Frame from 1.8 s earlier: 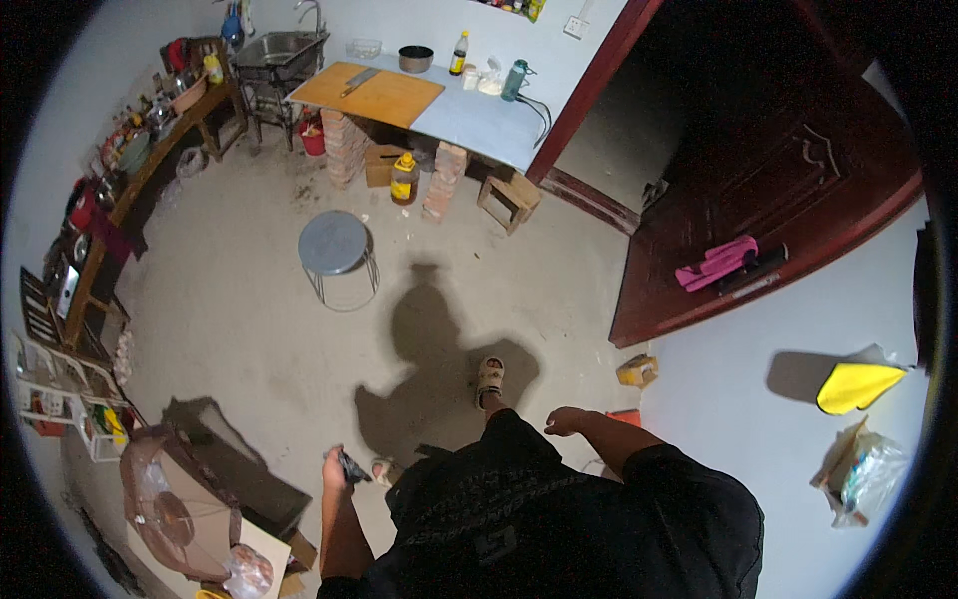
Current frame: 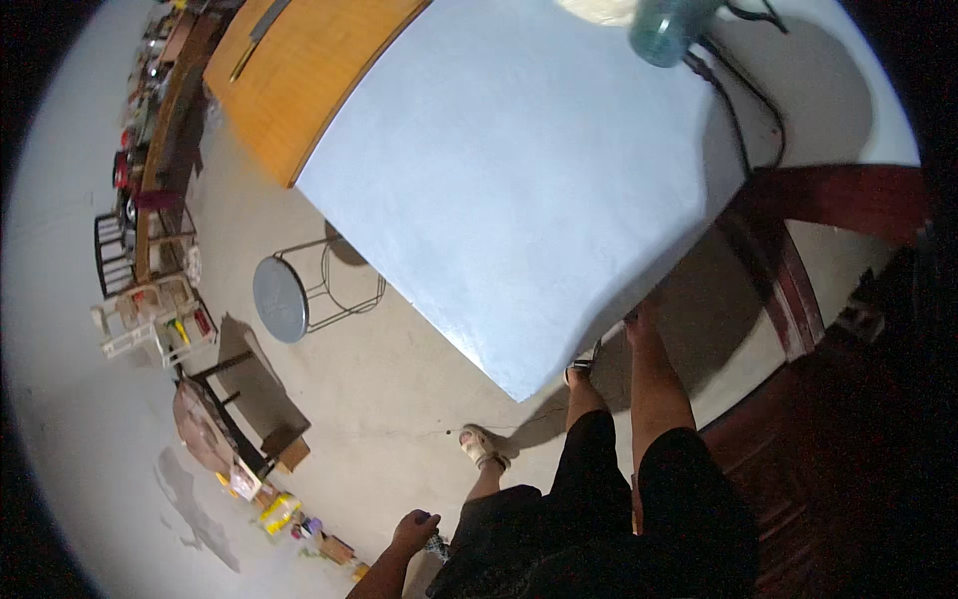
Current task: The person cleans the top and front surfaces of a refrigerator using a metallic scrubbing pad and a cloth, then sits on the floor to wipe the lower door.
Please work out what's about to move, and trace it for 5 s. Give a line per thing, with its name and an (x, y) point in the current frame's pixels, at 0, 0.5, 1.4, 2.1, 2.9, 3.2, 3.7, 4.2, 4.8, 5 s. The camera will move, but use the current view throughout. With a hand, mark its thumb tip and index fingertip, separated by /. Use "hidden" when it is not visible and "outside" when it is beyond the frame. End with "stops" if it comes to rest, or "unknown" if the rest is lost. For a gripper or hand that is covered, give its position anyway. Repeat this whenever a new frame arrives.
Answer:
steel wool scrubbing pad: (436, 545) (455, 580) (441, 572) (422, 572) (371, 539) (375, 534) (388, 549) (380, 570) outside outside
small wooden stool: hidden (630, 331) (348, 453) (318, 524) (361, 494) (368, 488) (379, 499) hidden hidden hidden
left hand: (437, 516)/(431, 523) (447, 564)/(451, 569) (424, 574)/(438, 568) (422, 579)/(433, 572) (375, 544)/(384, 535) (378, 541)/(388, 532) (387, 554)/(396, 549) (387, 579)/(384, 568) outside outside
right hand: (637, 289)/(645, 298) (637, 298)/(647, 292) (333, 462)/(346, 456) (317, 543)/(309, 533) (345, 509)/(355, 498) (355, 499)/(365, 496) (371, 507)/(378, 504) (378, 568)/(382, 575) outside outside

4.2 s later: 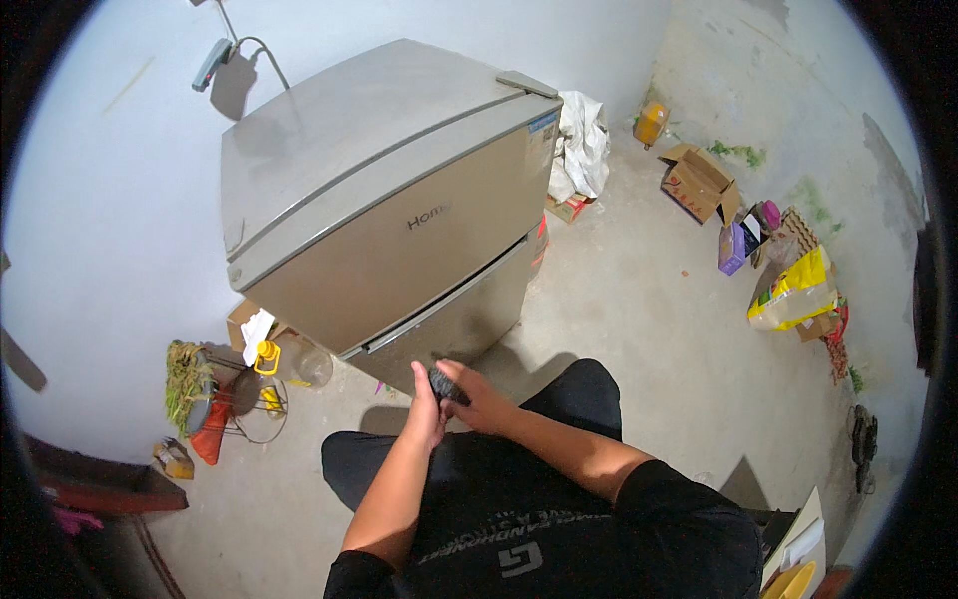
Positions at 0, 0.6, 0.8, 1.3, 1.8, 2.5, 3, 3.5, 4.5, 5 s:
steel wool scrubbing pad: (446, 388) (374, 236) (373, 203) (475, 130) (528, 112) (403, 240) (481, 223) (498, 216) (515, 178) (523, 147)
left hand: (416, 363)/(453, 369) (294, 253)/(288, 217) (297, 253)/(285, 218) (289, 264)/(284, 224) (280, 261)/(276, 225) (298, 237)/(293, 203) (290, 234)/(279, 205) (282, 233)/(274, 204) (284, 180)/(275, 158) (484, 138)/(496, 98)
right hand: (446, 406)/(441, 367) (354, 287)/(369, 225) (372, 228)/(356, 186) (472, 128)/(476, 129) (528, 108)/(528, 103) (392, 278)/(395, 228) (458, 241)/(484, 199) (496, 215)/(508, 208) (518, 173)/(531, 169) (525, 149)/(539, 145)

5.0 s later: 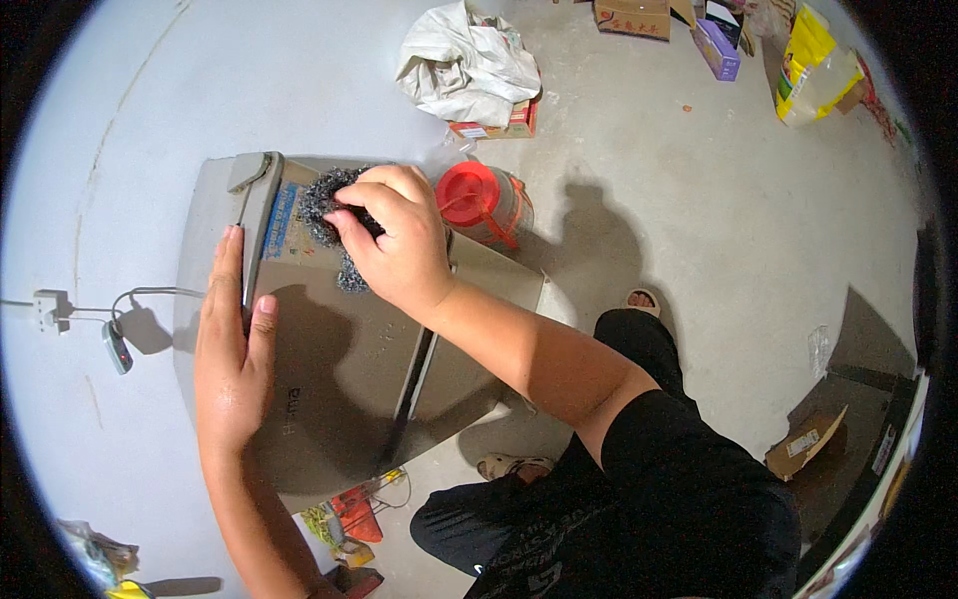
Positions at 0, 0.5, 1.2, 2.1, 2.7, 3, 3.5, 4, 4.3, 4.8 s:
steel wool scrubbing pad: (332, 219) (321, 267) (335, 224) (360, 236) (369, 301) (360, 294) (381, 326) (360, 292) (365, 290) (367, 281)
right hand: (339, 213)/(345, 198) (331, 264)/(338, 252) (346, 211)/(353, 205) (371, 221)/(379, 219) (382, 288)/(380, 273) (374, 284)/(371, 271) (384, 310)/(377, 300) (365, 270)/(368, 254) (373, 271)/(374, 253) (372, 259)/(376, 243)

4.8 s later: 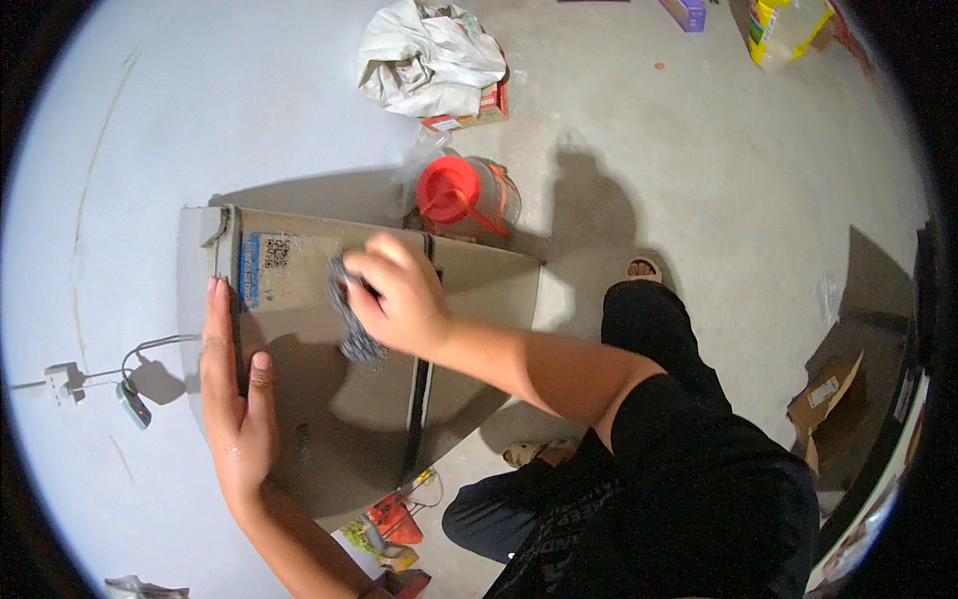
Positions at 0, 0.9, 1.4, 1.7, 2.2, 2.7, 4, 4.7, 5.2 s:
steel wool scrubbing pad: (350, 307) (341, 271) (347, 343) (346, 322) (349, 327) (348, 361) (333, 262) (349, 278) (349, 251)
left hand: (256, 357)/(222, 286) (256, 355)/(224, 283) (256, 349)/(224, 284) (256, 349)/(224, 281) (264, 351)/(227, 281) (270, 359)/(226, 283) (278, 356)/(224, 281) stops
right hand: (351, 285)/(352, 268) (346, 241)/(349, 228) (349, 319)/(343, 306) (354, 294)/(351, 281) (345, 290)/(359, 288) (350, 380)/(350, 334) (331, 248)/(338, 235) (351, 266)/(359, 254) (349, 222)/(356, 213)

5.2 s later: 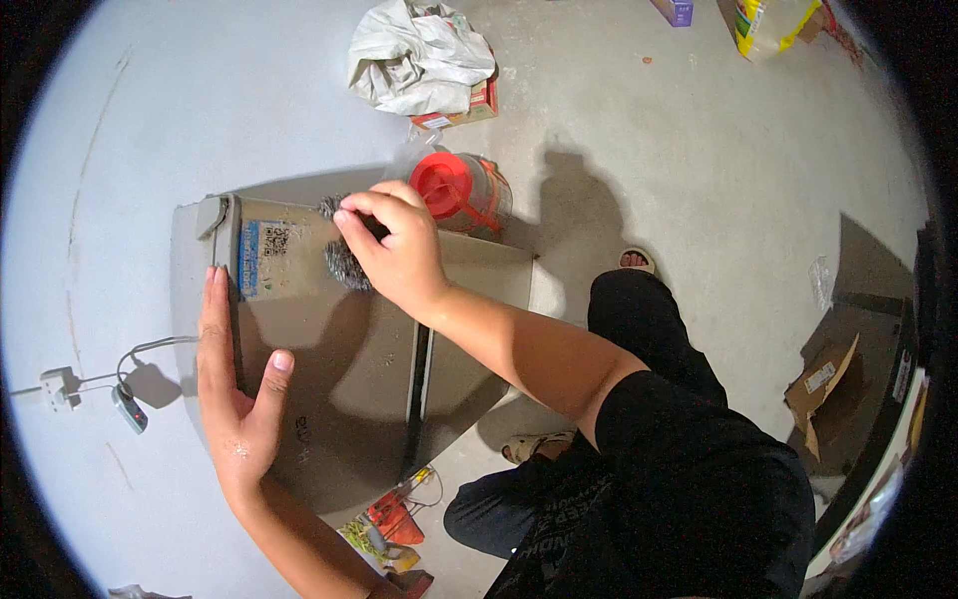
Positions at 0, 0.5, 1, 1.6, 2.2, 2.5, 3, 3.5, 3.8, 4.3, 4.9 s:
steel wool scrubbing pad: (344, 246) (329, 304) (316, 331) (307, 336) (276, 288) (269, 292) (264, 308) (282, 379) (271, 303) (286, 384) (276, 258)
left hand: (283, 353)/(222, 278) (275, 350)/(221, 279) (256, 343)/(220, 278) (252, 348)/(221, 277) (244, 354)/(216, 277) (237, 364)/(216, 280) (231, 366)/(215, 278) unknown
right hand: (344, 217)/(351, 208) (323, 285)/(328, 275) (318, 307)/(317, 298) (305, 299)/(307, 294) (267, 248)/(276, 242) (262, 265)/(267, 256) (265, 268)/(272, 261) (272, 332)/(275, 327) (271, 262)/(274, 257) (283, 334)/(284, 335) (272, 226)/(278, 221)

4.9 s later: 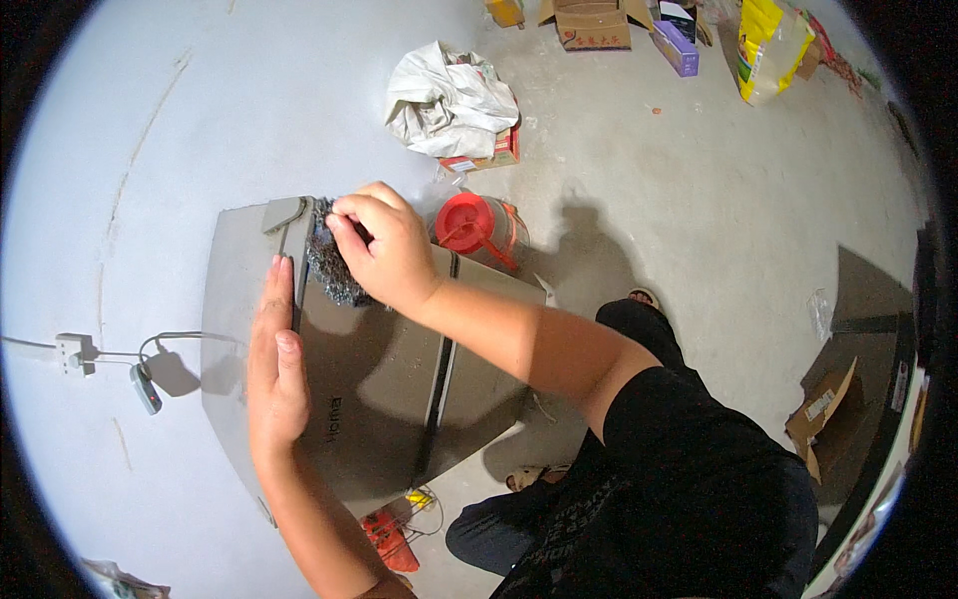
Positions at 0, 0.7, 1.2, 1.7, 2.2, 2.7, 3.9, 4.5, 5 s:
steel wool scrubbing pad: (334, 258) (340, 266) (338, 291) (359, 340) (351, 328) (379, 326) (310, 284) (311, 229) (318, 214)
right hand: (334, 230)/(339, 228) (351, 236)/(349, 235) (346, 259)/(347, 256) (363, 291)/(362, 289) (354, 285)/(356, 279) (387, 311)/(382, 290) (335, 292)/(325, 264) (330, 260)/(323, 239) (331, 249)/(321, 232)

